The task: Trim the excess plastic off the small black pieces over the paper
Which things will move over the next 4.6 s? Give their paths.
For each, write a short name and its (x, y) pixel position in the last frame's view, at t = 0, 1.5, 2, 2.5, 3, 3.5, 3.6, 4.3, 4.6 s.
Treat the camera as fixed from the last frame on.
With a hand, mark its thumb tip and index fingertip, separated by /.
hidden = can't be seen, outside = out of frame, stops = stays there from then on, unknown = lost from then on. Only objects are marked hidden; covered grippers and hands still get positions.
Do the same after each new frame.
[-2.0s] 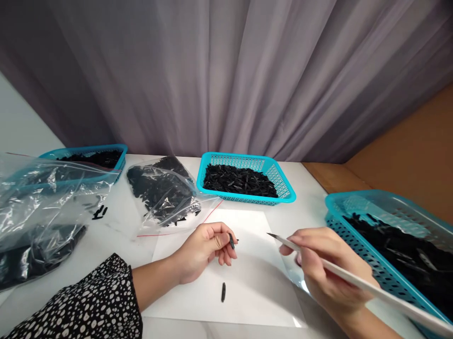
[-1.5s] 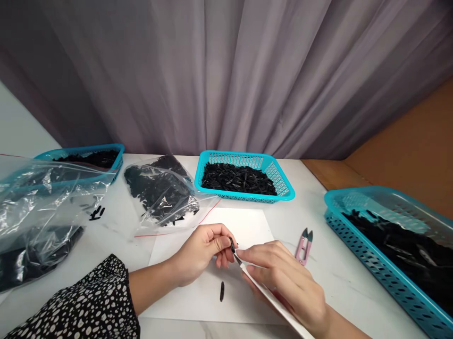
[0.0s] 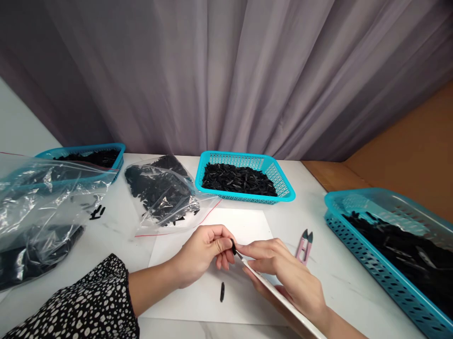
long white-handled craft knife: (275, 293) (278, 283) (279, 282) (262, 282) (262, 282) (262, 282) (262, 282) (262, 282) (251, 277)
small black plastic piece: (233, 247) (234, 242) (234, 242) (235, 240) (237, 230) (236, 232) (236, 232) (231, 236) (229, 234)
left hand: (241, 237)/(234, 249) (238, 233)/(238, 243) (237, 235)/(233, 249) (237, 235)/(232, 247) (233, 226)/(235, 237) (236, 230)/(231, 241) (236, 229)/(231, 240) (237, 233)/(224, 242) (234, 232)/(222, 238)
right hand: (252, 264)/(246, 269) (261, 238)/(256, 250) (259, 238)/(257, 250) (241, 241)/(233, 241) (245, 230)/(240, 233) (242, 233)/(239, 235) (242, 233)/(239, 235) (259, 231)/(248, 240) (265, 245)/(262, 258)

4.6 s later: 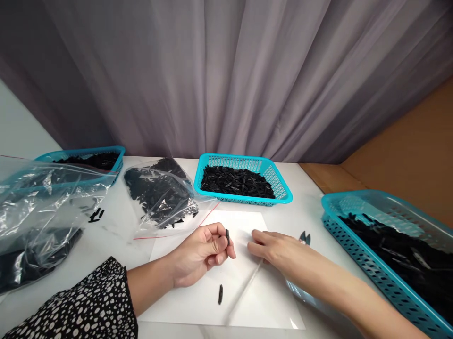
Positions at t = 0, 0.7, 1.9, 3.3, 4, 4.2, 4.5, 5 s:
long white-handled craft knife: (250, 280) (334, 258) (266, 282) (268, 281) (270, 281) (272, 279) (267, 282) (263, 284)
right hand: (264, 247)/(261, 261) (270, 219)/(275, 225) (240, 246)/(240, 260) (243, 249)/(244, 263) (250, 239)/(242, 249) (247, 243)/(246, 256) (245, 250)/(245, 265) (243, 250)/(238, 260)

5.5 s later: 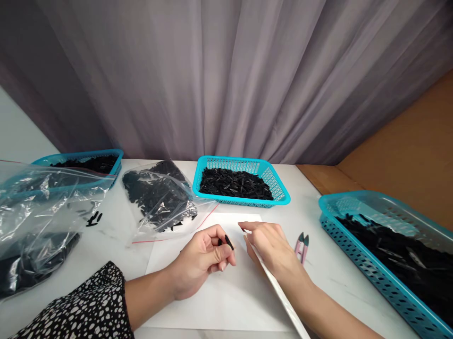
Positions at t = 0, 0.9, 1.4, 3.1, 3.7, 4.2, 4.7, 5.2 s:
small black plastic piece: (229, 242) (235, 246) (241, 236) hidden hidden hidden hidden hidden
small pile of black plastic pieces: hidden (182, 251) hidden (199, 258) (218, 261) (230, 259) stops
handful of black plastic pieces: hidden hidden hidden hidden hidden hidden (212, 223) (220, 231)
left hand: (239, 245)/(225, 249) (238, 243)/(227, 244) (236, 234)/(224, 256) unknown
right hand: (251, 238)/(244, 248) (236, 234)/(242, 248) (247, 221)/(249, 236) (199, 265)/(192, 267) (227, 255)/(217, 257) (248, 239)/(241, 243) (238, 246)/(231, 242) (239, 238)/(235, 242)

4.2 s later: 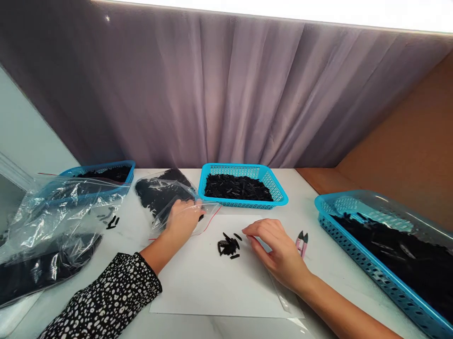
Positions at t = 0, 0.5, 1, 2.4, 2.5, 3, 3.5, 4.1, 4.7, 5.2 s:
long white-handled craft knife: (276, 287) (276, 287) (276, 287) (276, 287) (276, 287) (276, 287) (276, 287) (272, 274) (299, 257) (284, 264)
handful of black plastic pieces: hidden (218, 221) (226, 228) (226, 236) (227, 238) (228, 233) (232, 244) (225, 234) (222, 231) (224, 234)
small black plastic piece: hidden (238, 236) (238, 234) (246, 233) (247, 234) (250, 230) (248, 235) (243, 231) (239, 224) (239, 225)
left hand: (203, 210)/(197, 209) (231, 216)/(227, 230) (242, 218)/(237, 233) (246, 228)/(244, 242) (243, 226)/(242, 241) (244, 231)/(242, 230) (244, 226)/(245, 242) (242, 227)/(237, 241) (239, 219)/(237, 235) (243, 226)/(238, 242)
right hand: (251, 234)/(244, 237) (242, 241)/(236, 237) (242, 233)/(239, 237) (250, 233)/(247, 233) (251, 231)/(248, 233) (255, 228)/(254, 237) (253, 232)/(250, 240) (271, 246)/(271, 258) (259, 237)/(256, 236) (252, 239)/(257, 246)

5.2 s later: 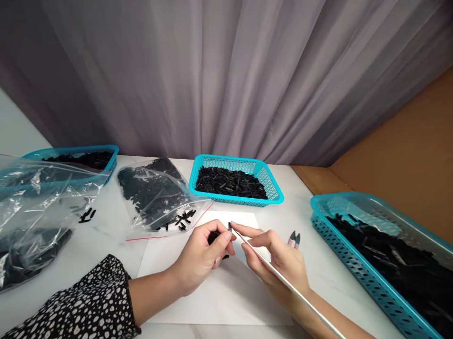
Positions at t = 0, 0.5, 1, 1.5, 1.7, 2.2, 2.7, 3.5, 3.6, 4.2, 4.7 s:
long white-handled craft knife: (280, 277) (276, 278) (268, 280) (267, 269) (260, 271) (251, 276) (251, 276) (258, 260) (273, 242) (276, 279) (270, 282)
pink thread snips: (294, 242) (294, 242) (294, 242) (294, 242) (294, 242) (294, 242) (294, 242) (301, 233) (299, 232) (289, 230) (289, 230)
small black plastic piece: (230, 227) (228, 229) (231, 230) (228, 227) (228, 228) (235, 235) (237, 236) (230, 230) (229, 230) (232, 238) (230, 238)
left hand: (235, 229)/(228, 246) (235, 235)/(227, 245) (238, 234)/(229, 249) (234, 232)/(225, 243) (233, 233)/(226, 243) (236, 242)/(230, 253) (235, 239)/(231, 251) (231, 234)/(223, 244) (230, 234)/(223, 244) (232, 240)/(225, 251) (232, 239)/(225, 251)
right hand: (244, 243)/(249, 252) (240, 244)/(244, 254) (245, 243)/(239, 248) (248, 234)/(244, 243) (253, 231)/(245, 239) (248, 227)/(241, 223) (244, 231)/(238, 234) (276, 244)/(268, 254) (271, 236)/(269, 247) (248, 250)/(244, 256) (246, 253)/(243, 263)

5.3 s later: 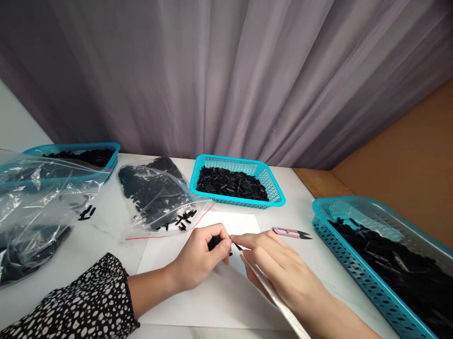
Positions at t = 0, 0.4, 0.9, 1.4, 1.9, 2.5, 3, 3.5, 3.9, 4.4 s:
long white-handled craft knife: (269, 287) (267, 288) (275, 283) (269, 287) (268, 297) (268, 283) (258, 286) stops
handful of black plastic pieces: (214, 243) (214, 243) (213, 242) (214, 242) (214, 243) (212, 238) (215, 237) (217, 247) (219, 254) (218, 245)
left hand: (235, 240)/(228, 254) (235, 239)/(228, 253) (235, 239)/(229, 251) (234, 239)/(228, 252) (235, 240)/(227, 253) (233, 234)/(226, 247) (237, 235)/(228, 247) (226, 220)/(231, 219) (232, 235)/(237, 223) (236, 231)/(226, 245)
right hand: (251, 255)/(246, 273) (250, 256)/(246, 271) (253, 247)/(248, 257) (250, 253)/(243, 263) (253, 258)/(244, 271) (255, 237)/(248, 248) (237, 226)/(237, 235) (226, 241)/(215, 237) (230, 240)/(227, 246) (239, 235)/(235, 235)

